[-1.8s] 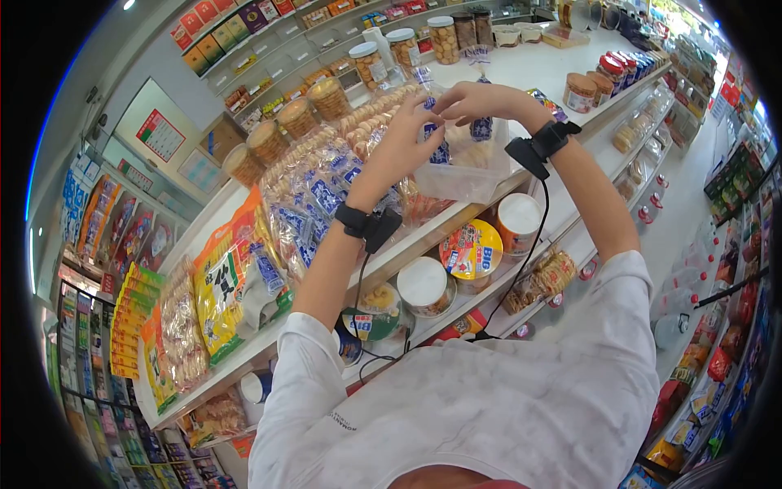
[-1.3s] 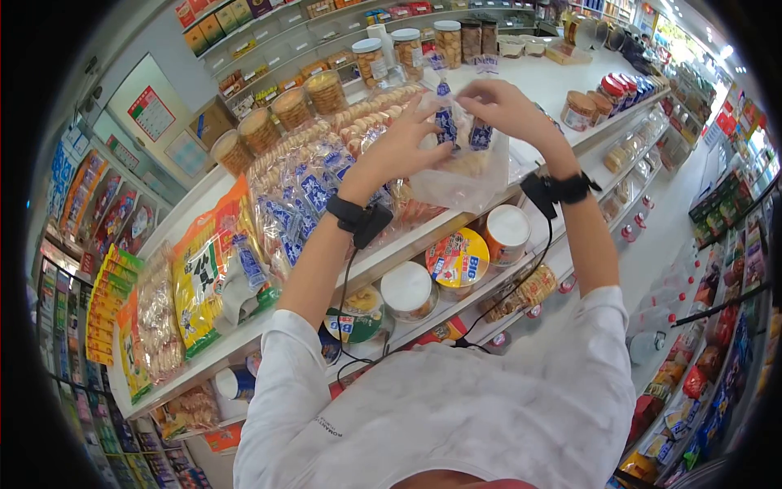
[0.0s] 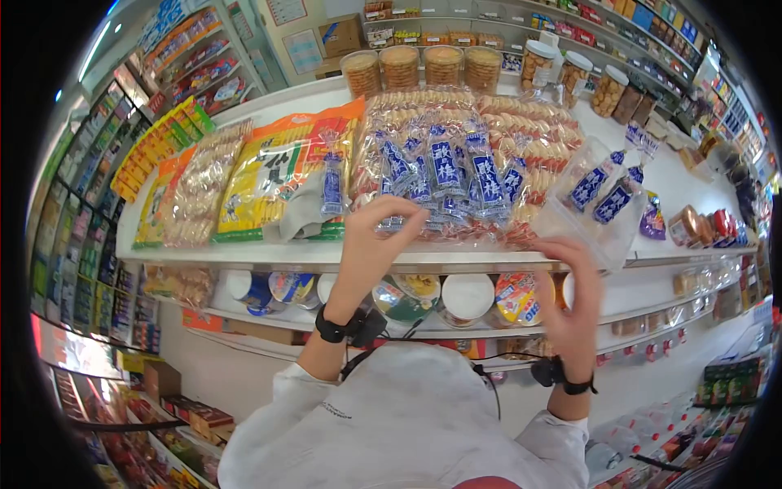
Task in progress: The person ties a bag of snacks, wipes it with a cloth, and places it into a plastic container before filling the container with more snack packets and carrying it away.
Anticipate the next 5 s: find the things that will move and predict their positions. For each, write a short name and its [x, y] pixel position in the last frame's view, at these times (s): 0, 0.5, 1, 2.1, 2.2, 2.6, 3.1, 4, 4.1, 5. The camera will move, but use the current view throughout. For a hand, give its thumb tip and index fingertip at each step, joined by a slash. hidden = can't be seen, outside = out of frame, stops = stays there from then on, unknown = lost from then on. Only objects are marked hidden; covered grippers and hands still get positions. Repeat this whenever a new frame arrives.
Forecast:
blue-label plum snack packet: [485, 177] [488, 178] [468, 211] [435, 228] [435, 228] [439, 234] [417, 243] [613, 199] [618, 187] [588, 191]
left hand: [419, 219]/[420, 214] [410, 223]/[416, 227] [453, 219]/[450, 200] [424, 221]/[409, 184] [423, 221]/[406, 182] [422, 223]/[400, 176] [394, 221]/[437, 213] [588, 217]/[609, 173] [593, 196]/[609, 162] [594, 166]/[600, 151]
right hand: [537, 276]/[544, 248] [484, 205]/[495, 175] [476, 240]/[503, 201] [448, 265]/[472, 221] [446, 267]/[468, 223] [448, 277]/[470, 234] [431, 297]/[422, 273] [632, 202]/[653, 170] [646, 182]/[667, 157] [599, 182]/[605, 170]

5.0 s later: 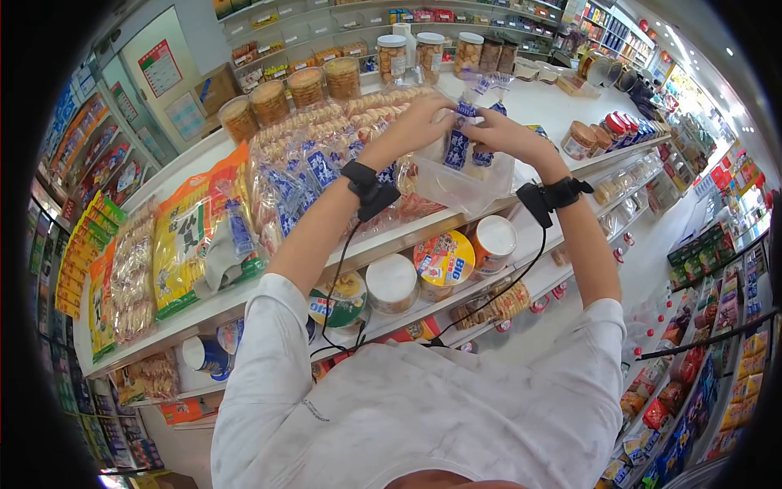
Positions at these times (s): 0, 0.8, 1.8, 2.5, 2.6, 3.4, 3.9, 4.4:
blue-label plum snack packet: hidden [387, 171] [353, 217] [447, 187] [474, 168] [492, 130] [487, 131] hidden
left hand: [453, 119]/[456, 105] [380, 199]/[381, 169] [333, 251]/[318, 223] [425, 251]/[450, 224] [447, 236]/[467, 187] [493, 170]/[483, 159] [492, 167]/[480, 160] [324, 163]/[306, 160]
right hand: [460, 129]/[468, 119] [389, 217]/[395, 186] [363, 227]/[385, 187] [450, 211]/[472, 169] [484, 183]/[500, 149] [493, 149]/[505, 138] [478, 127]/[486, 144] [432, 163]/[432, 149]

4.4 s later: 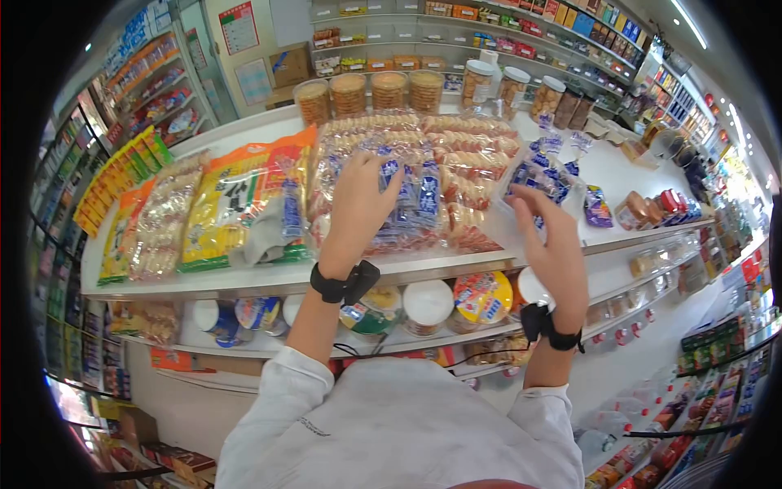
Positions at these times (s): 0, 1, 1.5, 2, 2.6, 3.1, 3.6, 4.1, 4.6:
blue-label plum snack packet: [391, 175] [419, 190] [426, 210] [453, 220] [492, 248] [546, 206] stops
blue-label plum snack packet: hidden hidden hidden hidden [356, 184] [352, 192] [323, 171] [406, 211] [487, 198]
left hand: [404, 177]/[384, 167] [404, 206]/[400, 175] [410, 211]/[416, 183] [443, 210]/[450, 184] [438, 227]/[449, 206] [364, 206]/[342, 181] [293, 203]/[310, 187] [344, 226]/[378, 216] [456, 284]/[465, 242]
right hand: [513, 210]/[514, 195] [412, 256]/[422, 229] [430, 256]/[451, 224] [459, 253]/[491, 220] [501, 243]/[516, 219] [399, 187]/[414, 169] [382, 222]/[381, 204] [425, 217]/[439, 187] [484, 237]/[500, 199]

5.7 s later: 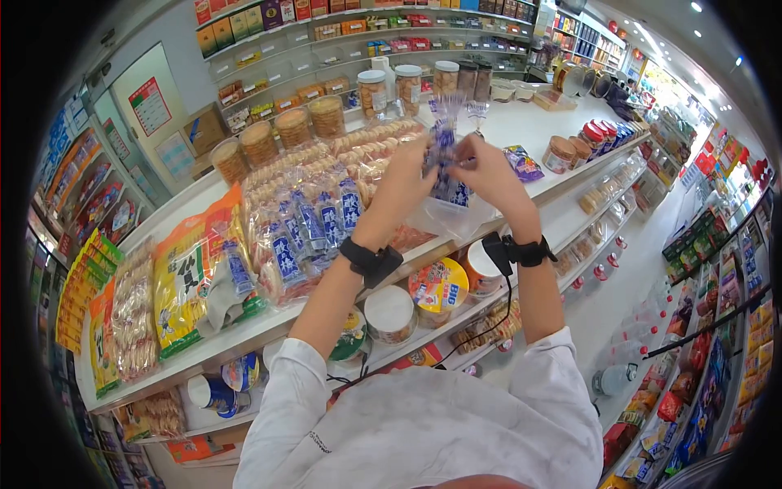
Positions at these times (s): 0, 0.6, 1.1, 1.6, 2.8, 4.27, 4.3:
blue-label plum snack packet: [351, 205] [351, 205] [351, 205] [352, 209] [303, 234] [464, 177] [461, 181]
left hand: [434, 165]/[436, 130] [364, 208]/[356, 187] [269, 258]/[264, 246] [319, 257]/[322, 247] [281, 249]/[289, 232] [448, 175]/[449, 170] [448, 176]/[446, 173]
right hand: [448, 169]/[457, 154] [430, 196]/[431, 180] [347, 234]/[358, 198] [348, 238]/[364, 198] [337, 287]/[326, 249] [470, 172]/[483, 135] [470, 174]/[483, 135]

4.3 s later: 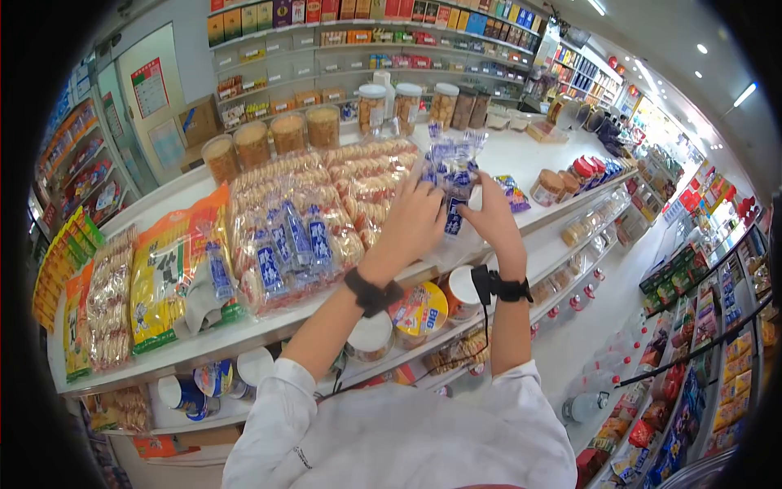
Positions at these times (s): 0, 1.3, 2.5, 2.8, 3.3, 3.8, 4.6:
blue-label plum snack packet: [219, 273] [222, 256] [305, 243] [363, 254] [433, 182] [421, 201] [420, 209]
blue-label plum snack packet: [319, 240] [319, 240] [319, 240] [319, 240] [319, 240] [319, 240] [309, 222]
left hand: [441, 204]/[440, 200] [226, 272]/[204, 251] [329, 261]/[311, 234] [376, 270]/[356, 234] [422, 205]/[418, 178] [421, 218]/[421, 199] [337, 247]/[312, 215]
right hand: [462, 203]/[479, 166] [294, 318]/[287, 303] [340, 283]/[341, 238] [368, 289]/[377, 236] [445, 210]/[457, 178] [433, 204]/[441, 187] [425, 201]/[450, 212]

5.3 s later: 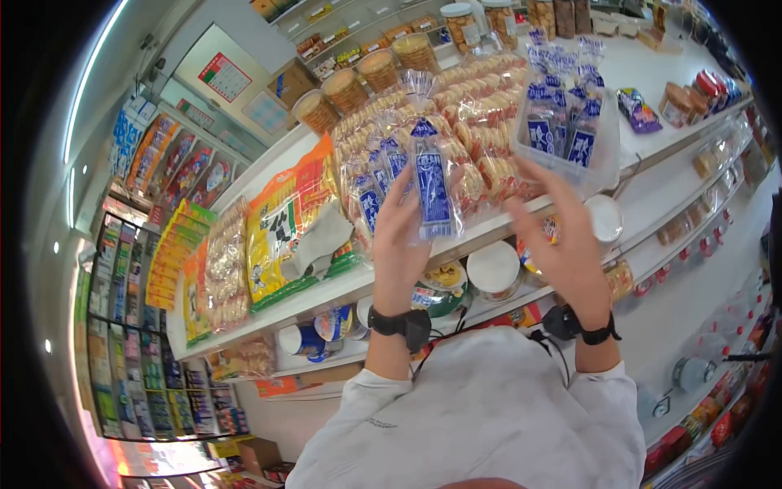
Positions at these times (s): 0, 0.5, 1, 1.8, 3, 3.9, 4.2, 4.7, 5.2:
blue-label plum snack packet: [431, 187] [453, 226] [613, 169] [605, 138] hidden hidden hidden hidden hidden
blue-label plum snack packet: [370, 208] [370, 208] [370, 208] [370, 208] [351, 212] [445, 247] [476, 218] [676, 112] [614, 107]
left hand: [417, 196]/[423, 160] [422, 217]/[453, 188] [535, 221]/[539, 156] [589, 167]/[592, 140] [358, 212]/[346, 203] [410, 233]/[457, 227] [481, 251]/[457, 186] [601, 165]/[608, 137] [592, 148]/[589, 136]
right hand: [508, 211]/[527, 158] [459, 240]/[479, 172] [584, 187]/[602, 142] [611, 144]/[625, 118] [478, 228]/[472, 223] [454, 220]/[466, 176] [499, 244]/[523, 168] [688, 121]/[710, 115] [612, 103]/[637, 87]

